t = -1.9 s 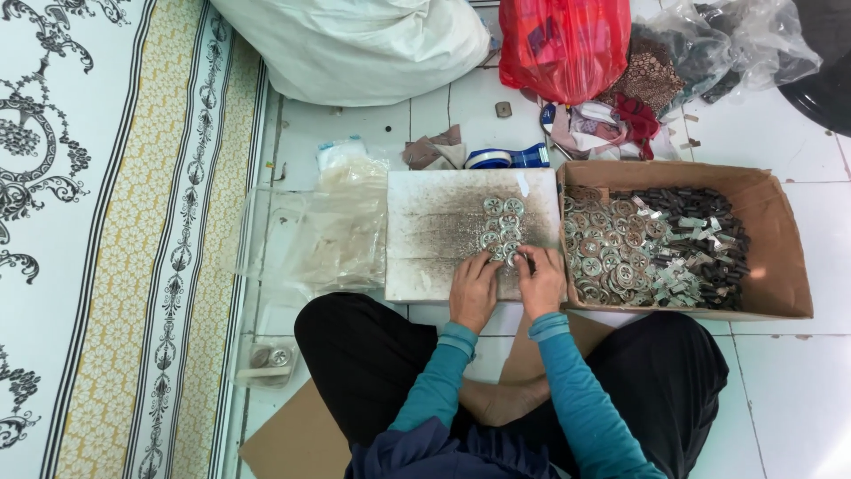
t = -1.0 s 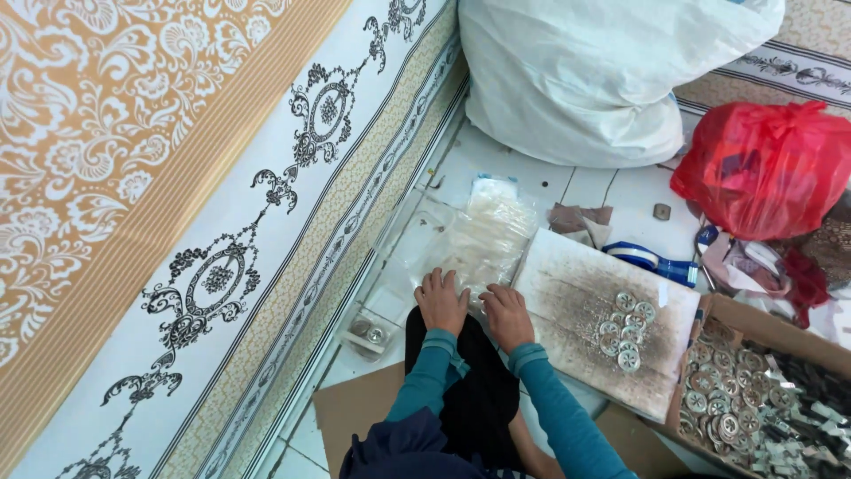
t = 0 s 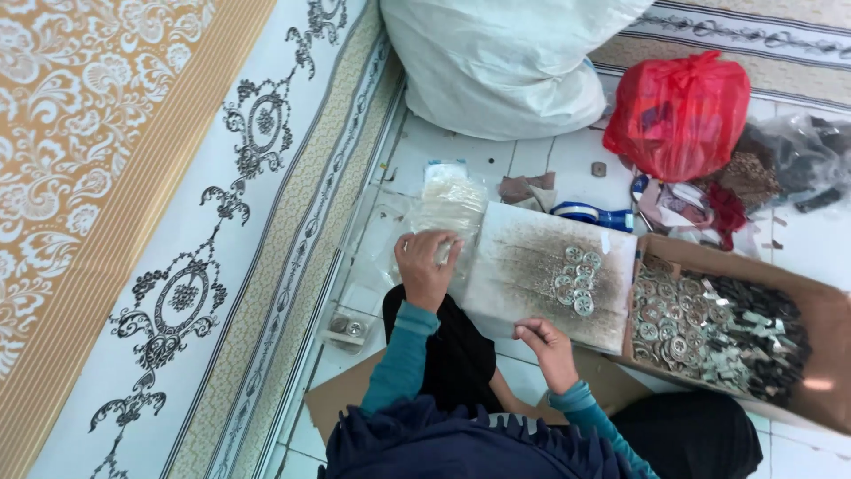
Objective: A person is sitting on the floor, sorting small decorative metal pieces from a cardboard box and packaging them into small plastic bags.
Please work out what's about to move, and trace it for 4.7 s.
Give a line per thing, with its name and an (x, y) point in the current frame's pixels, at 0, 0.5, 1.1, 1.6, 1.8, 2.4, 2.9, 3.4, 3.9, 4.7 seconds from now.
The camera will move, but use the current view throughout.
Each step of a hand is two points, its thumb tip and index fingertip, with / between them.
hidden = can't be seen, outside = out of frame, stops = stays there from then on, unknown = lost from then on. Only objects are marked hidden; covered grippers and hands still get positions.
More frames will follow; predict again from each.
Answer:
small clear plastic bag: (445, 270) (507, 286) (518, 281) (525, 277) (536, 281) (569, 272) (562, 277) (569, 272) (563, 277) (571, 274)
round silver metal ornament: (582, 285) (582, 285) (582, 285) (582, 285) (582, 285) (582, 285) (591, 299) (600, 267) hidden hidden
round silver metal ornament: (564, 295) (564, 295) (564, 295) (564, 295) (564, 295) (564, 295) (564, 295) (564, 295) (568, 296) (602, 276)
left hand: (463, 244)/(449, 232) (533, 327)/(530, 295) (514, 321)/(528, 302) (524, 299)/(531, 290) (528, 295)/(541, 279) (547, 265)/(571, 257) (549, 275)/(563, 254) (551, 265)/(569, 235) (544, 269)/(561, 242) (553, 269)/(570, 243)
right hand: (516, 327)/(514, 323) (530, 309)/(539, 322) (546, 313)/(548, 315) (580, 309)/(593, 304) (597, 303)/(601, 296) (607, 276)/(613, 270) (593, 298)/(600, 295) (600, 266)/(606, 258) (560, 297)/(571, 289) (615, 280)/(617, 274)

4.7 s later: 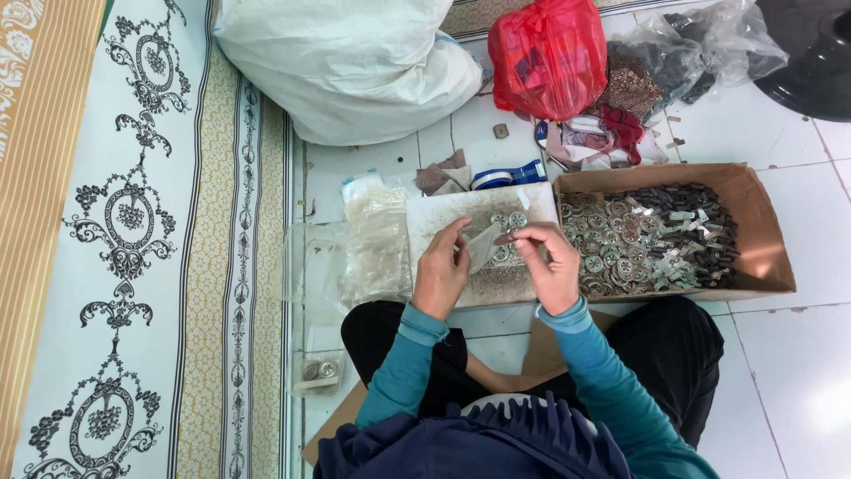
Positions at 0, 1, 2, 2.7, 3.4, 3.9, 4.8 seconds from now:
small clear plastic bag: (480, 245) (475, 247) (479, 244) (462, 234) (469, 234) (453, 232) (480, 236)
left hand: (461, 248)/(466, 218) (455, 247)/(461, 219) (457, 244)/(463, 216) (431, 231)/(437, 200) (445, 235)/(450, 209) (426, 229)/(429, 201) (457, 233)/(463, 208)
right hand: (516, 237)/(515, 231) (518, 231)/(520, 225) (524, 236)/(523, 227) (521, 220)/(522, 206) (502, 219)/(503, 211) stops

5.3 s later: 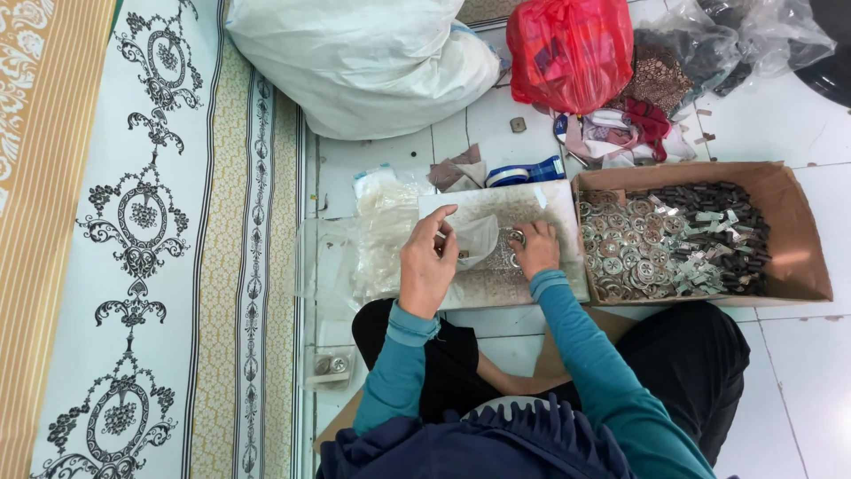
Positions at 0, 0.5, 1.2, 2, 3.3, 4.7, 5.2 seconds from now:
small clear plastic bag: (472, 239) (488, 242) (478, 243) (485, 239) (486, 245) (496, 276) (506, 282)
round silver metal ornament: (515, 258) (515, 258) (521, 257) (535, 237) hidden hidden hidden
left hand: (447, 237)/(452, 208) (462, 239)/(467, 213) (458, 238)/(463, 212) (459, 231)/(464, 204) (466, 242)/(473, 216) (480, 286)/(487, 262) (490, 284)/(496, 275)
right hand: (513, 241)/(518, 228) (514, 227)/(518, 220) (519, 263)/(522, 248) (527, 234)/(534, 222) (510, 242)/(511, 231) (494, 273)/(494, 261) (509, 291)/(512, 287)

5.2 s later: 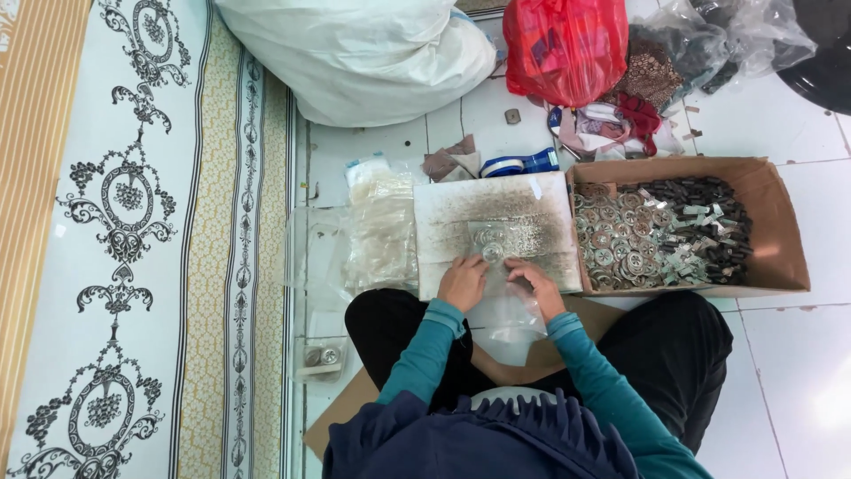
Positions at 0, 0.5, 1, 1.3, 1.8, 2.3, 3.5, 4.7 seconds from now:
small clear plastic bag: (500, 273) (491, 259) (498, 215) (507, 202) (519, 192) (484, 188) (493, 246) (485, 246)
left hand: (484, 275)/(490, 266) (459, 272)/(465, 249) (447, 271)/(451, 250) (467, 261)/(448, 233) (499, 256)/(490, 249) (481, 244)/(477, 245) (463, 258)/(474, 247) (473, 281)/(471, 268)
right hand: (504, 282)/(506, 278) (499, 266)/(493, 251) (498, 201)/(504, 197) (495, 203)/(491, 201) (522, 188)/(512, 182) (500, 237)/(497, 229) (509, 284)/(508, 277) (503, 267)/(502, 266)

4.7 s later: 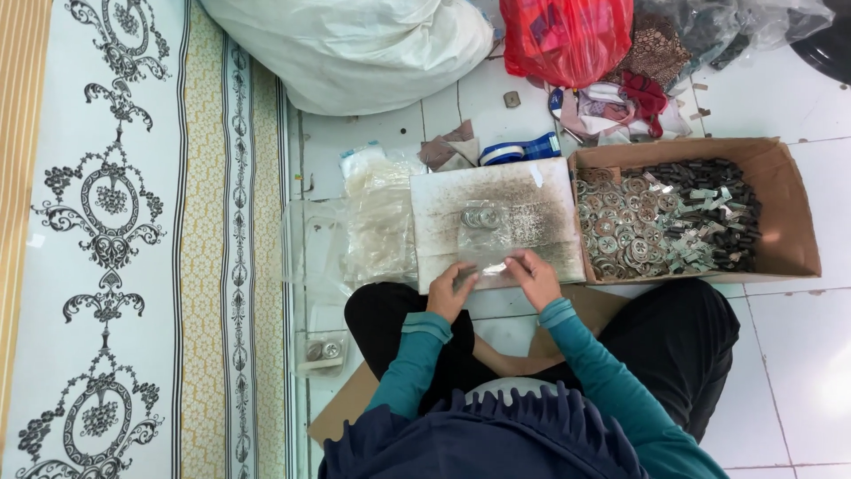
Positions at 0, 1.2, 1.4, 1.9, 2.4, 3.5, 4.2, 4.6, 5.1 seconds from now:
left hand: (475, 276)/(473, 262) (505, 298)/(490, 256) (494, 301)/(490, 256) (482, 294)/(473, 249) (477, 289)/(480, 272) (489, 293)/(487, 279) (471, 256)/(466, 256) (483, 268)/(484, 263) (484, 275)/(487, 266)
right hand: (506, 261)/(504, 260) (504, 262)/(494, 244) (505, 265)/(499, 249) (474, 294)/(484, 254) (482, 295)/(485, 254) (506, 283)/(497, 272) (510, 261)/(501, 257) (510, 263)/(499, 256) (496, 282)/(497, 269)

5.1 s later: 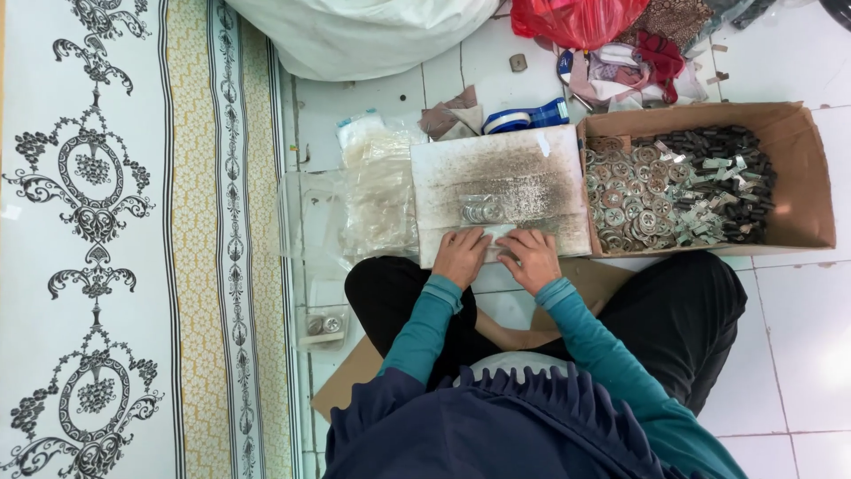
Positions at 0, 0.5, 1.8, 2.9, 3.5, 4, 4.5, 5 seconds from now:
left hand: (486, 247)/(489, 239) (469, 240)/(467, 242) (469, 234)/(469, 234) (477, 235)/(479, 230) (473, 234)/(491, 224) (471, 241)/(488, 223) stops
right hand: (498, 254)/(499, 242) (501, 238)/(502, 237) (503, 232)/(509, 231) (513, 219)/(518, 218) (507, 216)/(517, 214) (556, 109)/(553, 103) (548, 114)/(550, 114) (561, 104)/(560, 101)

